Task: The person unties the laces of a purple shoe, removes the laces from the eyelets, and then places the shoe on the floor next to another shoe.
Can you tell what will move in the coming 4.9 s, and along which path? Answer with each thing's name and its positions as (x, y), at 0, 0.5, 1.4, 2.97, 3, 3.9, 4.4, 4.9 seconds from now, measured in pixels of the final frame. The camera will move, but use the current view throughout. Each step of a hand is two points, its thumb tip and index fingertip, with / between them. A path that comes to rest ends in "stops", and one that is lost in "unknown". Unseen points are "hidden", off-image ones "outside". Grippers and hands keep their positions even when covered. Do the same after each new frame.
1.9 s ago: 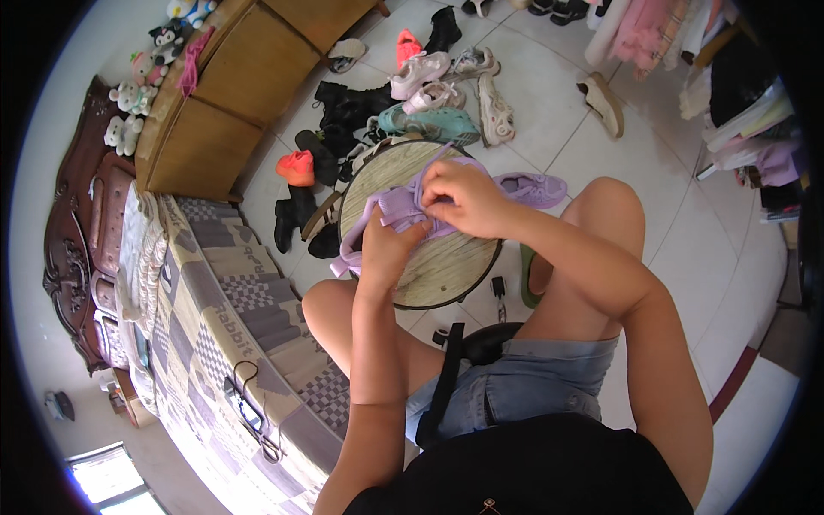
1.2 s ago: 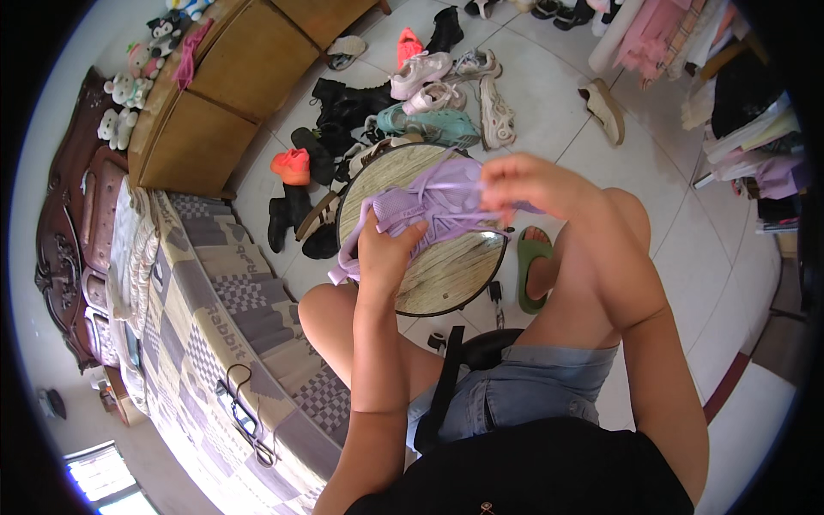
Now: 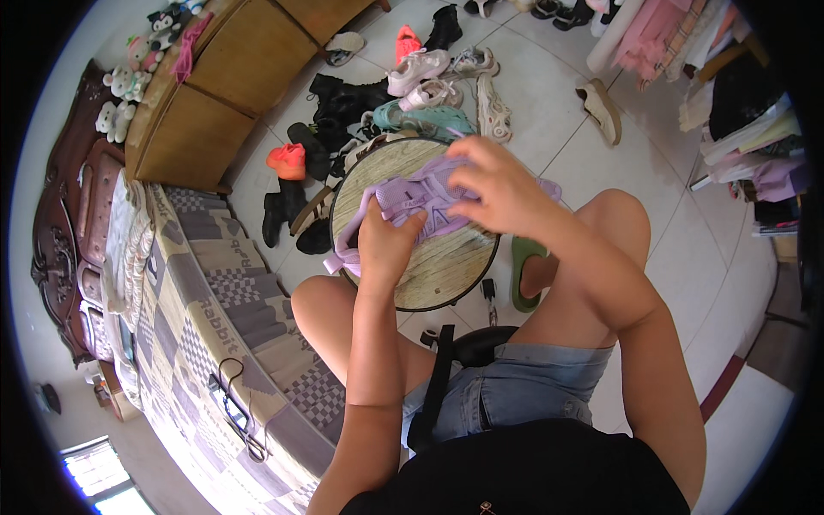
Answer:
purple sneaker: (416, 209) (422, 205) (431, 231) (430, 224) (431, 223) (404, 222) stops
purple shoelace: (435, 189) (496, 180) (460, 213) (519, 144) (520, 150) (461, 207) (285, 395) (232, 476)
left hand: (422, 214)/(399, 194) (423, 213)/(401, 194) (436, 232)/(422, 208) (432, 226)/(419, 208) (429, 224)/(415, 207) (506, 261)/(508, 259) (213, 400)/(237, 376) (179, 498)/(186, 481)
right hand: (454, 208)/(461, 187) (538, 98)/(547, 91) (458, 205)/(468, 195) (522, 99)/(538, 130) (509, 106)/(528, 138) (448, 182)/(460, 194) (398, 347)/(390, 354) (247, 455)/(240, 454)

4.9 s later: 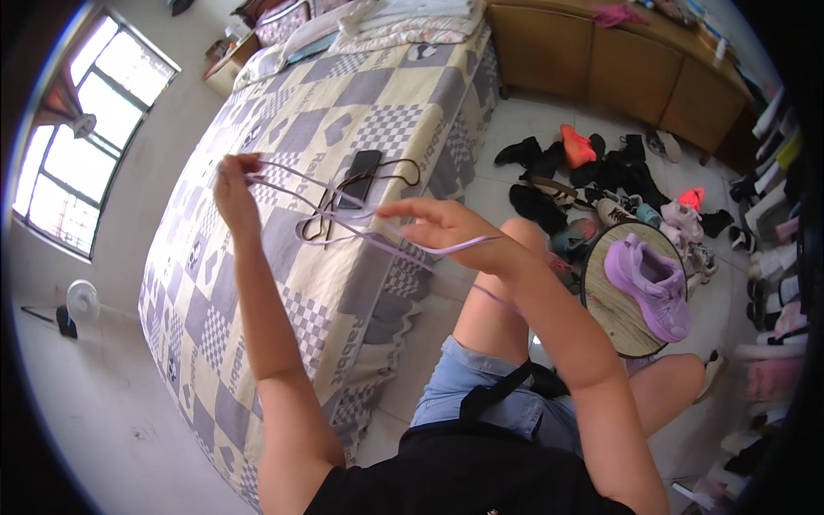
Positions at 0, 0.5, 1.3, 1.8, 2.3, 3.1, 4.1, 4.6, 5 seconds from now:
purple sneaker: (646, 285) (646, 285) (674, 297) (720, 372) (671, 337) (658, 332) (652, 387) (646, 388) (648, 396)
purple shoelace: (354, 224) (348, 225) (328, 234) (328, 234) hidden hidden hidden hidden hidden
purple sneaker: (646, 353) (646, 353) (646, 353) (646, 353) (646, 353) (641, 352) (663, 410) (657, 409) (657, 415)
left hand: (226, 155)/(254, 158) (328, 223)/(319, 227) (626, 280)/(652, 272) (673, 327)/(689, 323) (662, 331)/(673, 328) (663, 330)/(670, 327) (667, 324)/(672, 322) (679, 341)/(684, 341) (699, 381)/(704, 380)
right hand: (404, 236)/(383, 224) (420, 250)/(412, 244) (645, 296)/(652, 281) (707, 368)/(713, 367) (653, 338)/(658, 331) (635, 336)/(640, 331) (633, 409)/(635, 407) (631, 410)/(638, 420) (635, 420)/(635, 424)

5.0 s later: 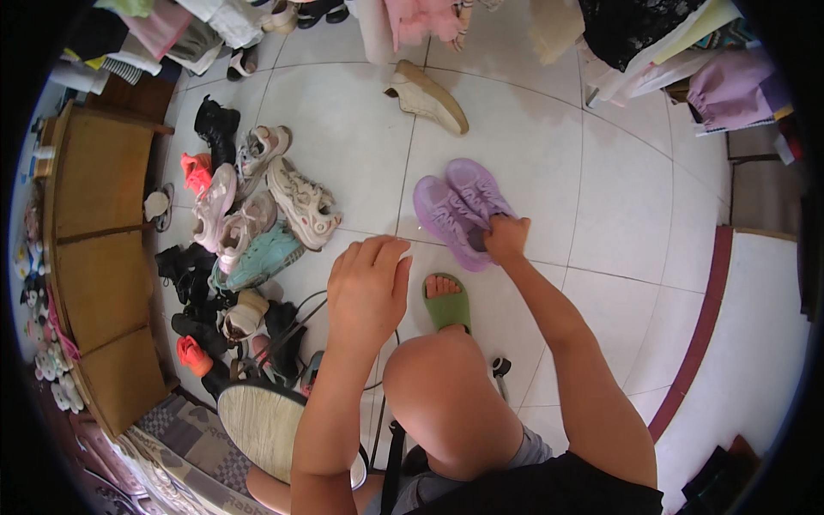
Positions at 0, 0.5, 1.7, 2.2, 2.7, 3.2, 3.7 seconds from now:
purple sneaker: (451, 221) (516, 100) (505, 93) stops
purple sneaker: (482, 196) (548, 88) (547, 99) stops
beige shoe: (429, 97) (429, 97) (446, 167) (455, 130) (463, 94) (448, 90) (369, 117)
left hand: (404, 263)/(402, 248) (407, 302)/(406, 271) (404, 302)/(397, 271) (408, 310)/(401, 275) (417, 326)/(410, 284) (416, 320)/(412, 282) (400, 282)/(392, 255)
right hand: (487, 231)/(493, 228) (543, 116)/(552, 116) (461, 172)/(488, 151) (475, 157)/(475, 164) (503, 112)/(508, 112) (476, 124)/(466, 105) (383, 164)/(371, 157)

